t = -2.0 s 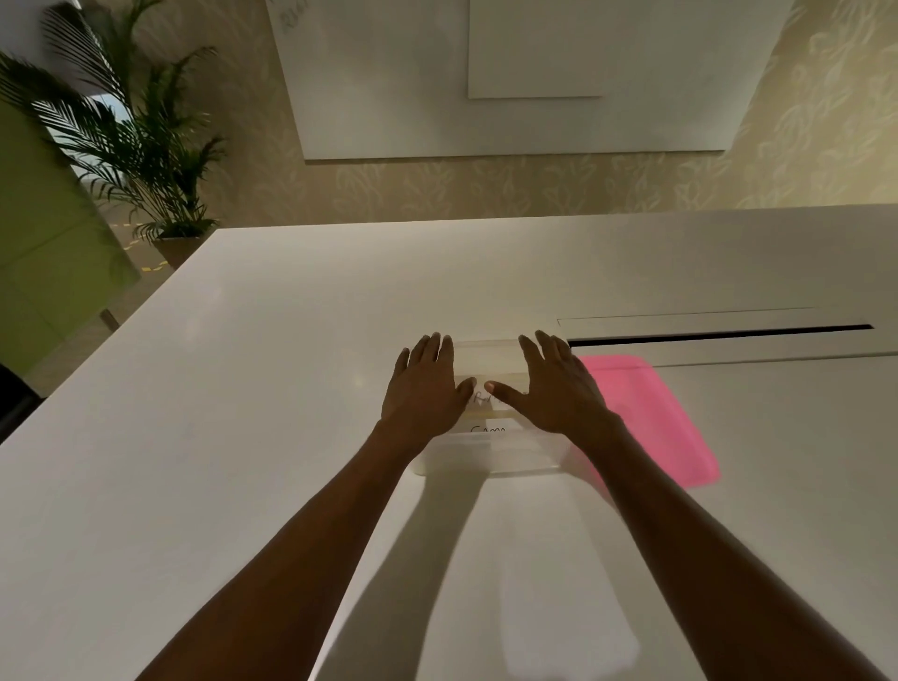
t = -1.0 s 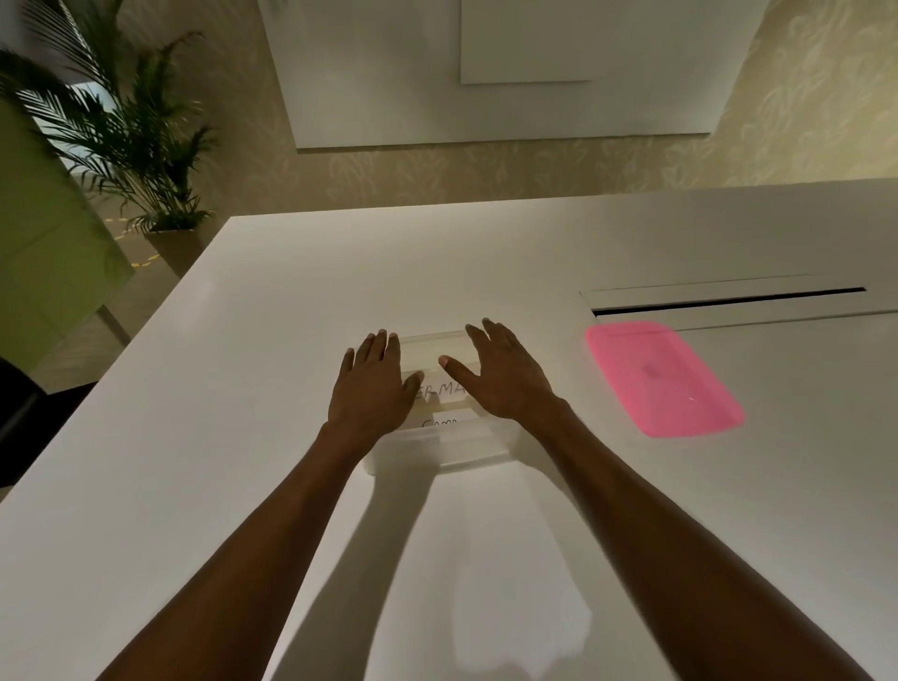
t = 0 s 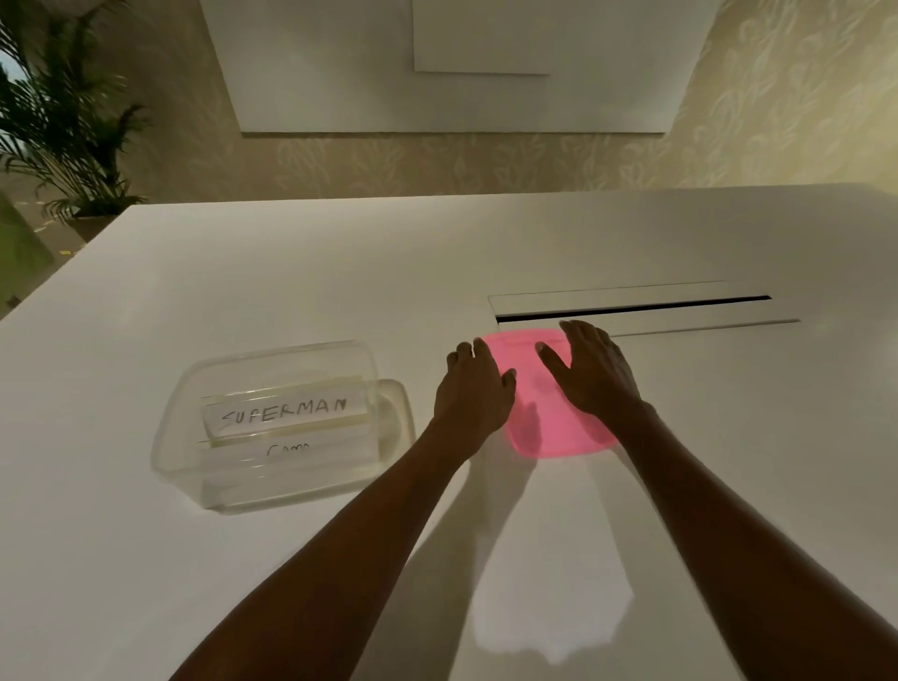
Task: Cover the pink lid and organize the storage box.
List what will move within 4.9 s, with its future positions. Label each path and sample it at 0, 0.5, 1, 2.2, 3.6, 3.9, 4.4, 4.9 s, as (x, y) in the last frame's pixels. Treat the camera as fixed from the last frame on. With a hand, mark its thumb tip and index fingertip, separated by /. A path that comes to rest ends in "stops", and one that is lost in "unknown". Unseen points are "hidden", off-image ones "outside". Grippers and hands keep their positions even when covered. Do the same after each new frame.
pink plastic lid: (547, 390) (547, 392) (531, 362) (188, 330) (286, 391) (285, 394) (290, 402) (300, 404)
left hand: (509, 372)/(475, 348) (512, 383)/(489, 385) (493, 342)/(455, 347) (111, 287)/(162, 289) (184, 361)/(185, 371) (187, 363)/(189, 372) (189, 374)/(198, 369) (248, 351)/(251, 337)
right hand: (545, 348)/(570, 330) (569, 370)/(594, 375) (555, 336)/(575, 316) (188, 406)/(152, 371) (366, 341)/(379, 343) (366, 341)/(368, 347) (357, 344)/(359, 344) (365, 349)/(378, 365)

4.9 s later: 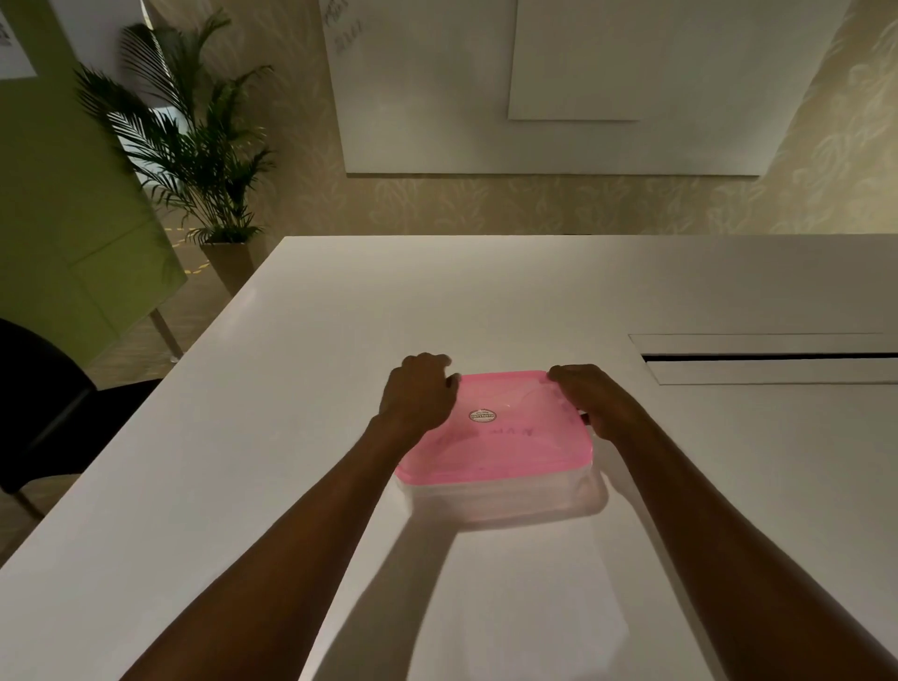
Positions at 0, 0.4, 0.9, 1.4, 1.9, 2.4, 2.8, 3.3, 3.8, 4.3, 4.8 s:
left hand: (453, 372)/(447, 360) (475, 378)/(457, 386) (476, 381)/(457, 389) (473, 379)/(459, 388) (445, 386)/(454, 392) (423, 396)/(398, 402) (418, 407)/(391, 434) (424, 409)/(391, 440) (423, 381)/(390, 400) (429, 376)/(418, 401) (416, 399)/(385, 423)
right hand: (549, 378)/(552, 394) (578, 399)/(576, 437) (576, 406)/(576, 432) (568, 402)/(577, 396) (477, 394)/(476, 388) (458, 386)/(465, 373) (458, 384)/(466, 377) stops

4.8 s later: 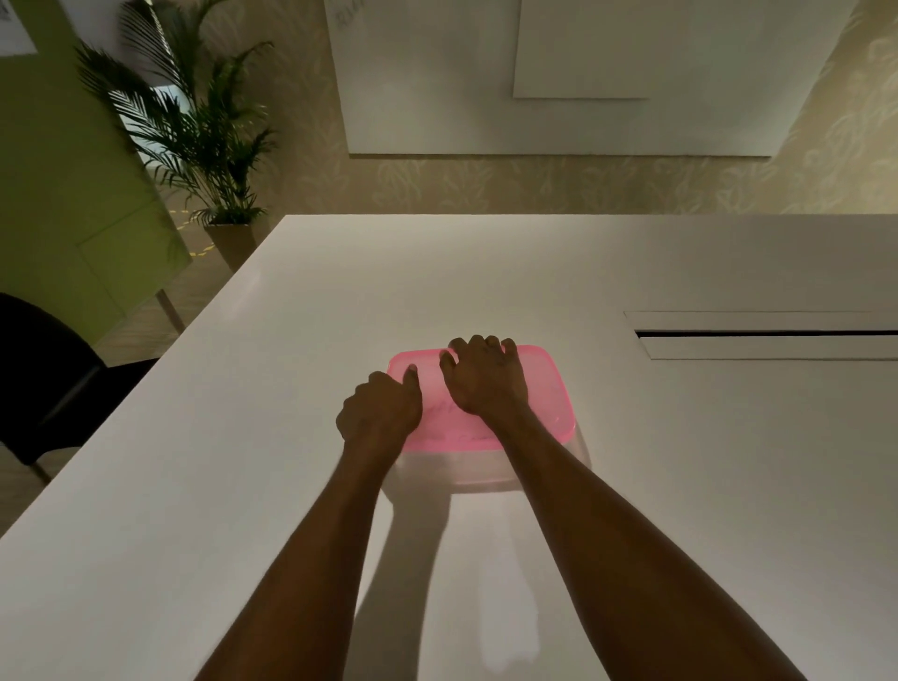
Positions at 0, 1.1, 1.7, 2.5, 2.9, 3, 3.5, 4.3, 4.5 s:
left hand: (408, 366)/(379, 390) (405, 378)/(371, 389) (403, 371)/(372, 393) (391, 379)/(362, 401) (398, 338)/(374, 355) (405, 333)/(383, 349) (420, 334)/(399, 354) (435, 332)/(421, 333) (453, 362)/(438, 327)
right hand: (450, 353)/(460, 353) (448, 352)/(460, 349) (559, 365)/(570, 404) (552, 383)/(560, 413) (521, 331)/(538, 346) (513, 330)/(527, 342) (491, 321)/(515, 342) (494, 313)/(507, 329) (479, 357)/(489, 336)

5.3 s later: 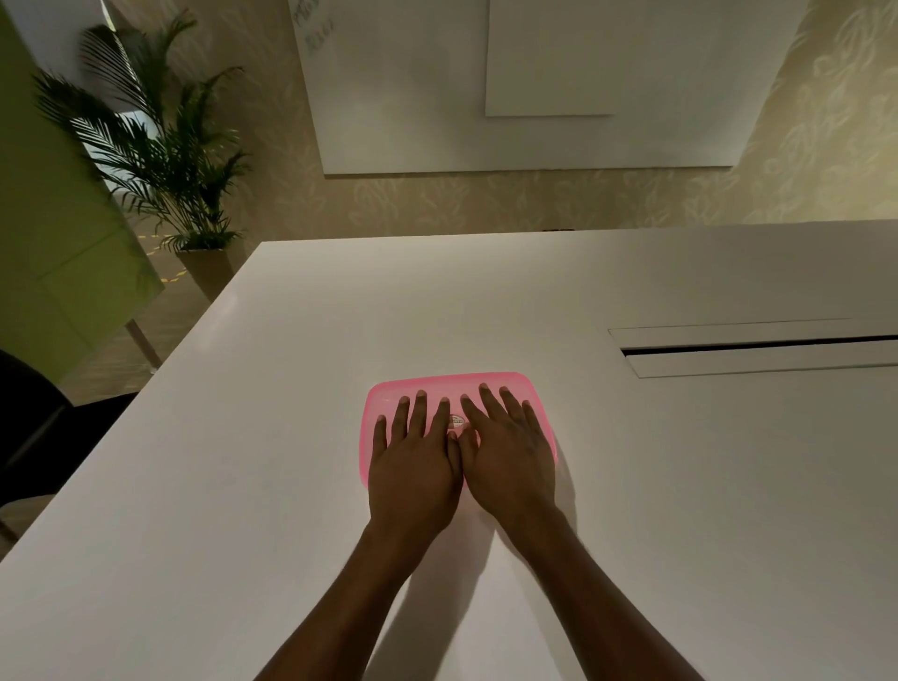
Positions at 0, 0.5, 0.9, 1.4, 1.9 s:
transparent storage box: (459, 452) (454, 400) (453, 371) (452, 365) (453, 363)
pink plastic lid: (457, 427) (453, 376) (452, 349) stops
left hand: (450, 434)/(442, 398) (445, 377)/(440, 353) (448, 351)/(440, 332) (441, 345)/(431, 351) (437, 351)/(431, 335)
right hand: (467, 423)/(467, 394) (463, 373)/(463, 353) (461, 347)/(461, 329) (466, 346)/(470, 351) (463, 372)/(471, 358)

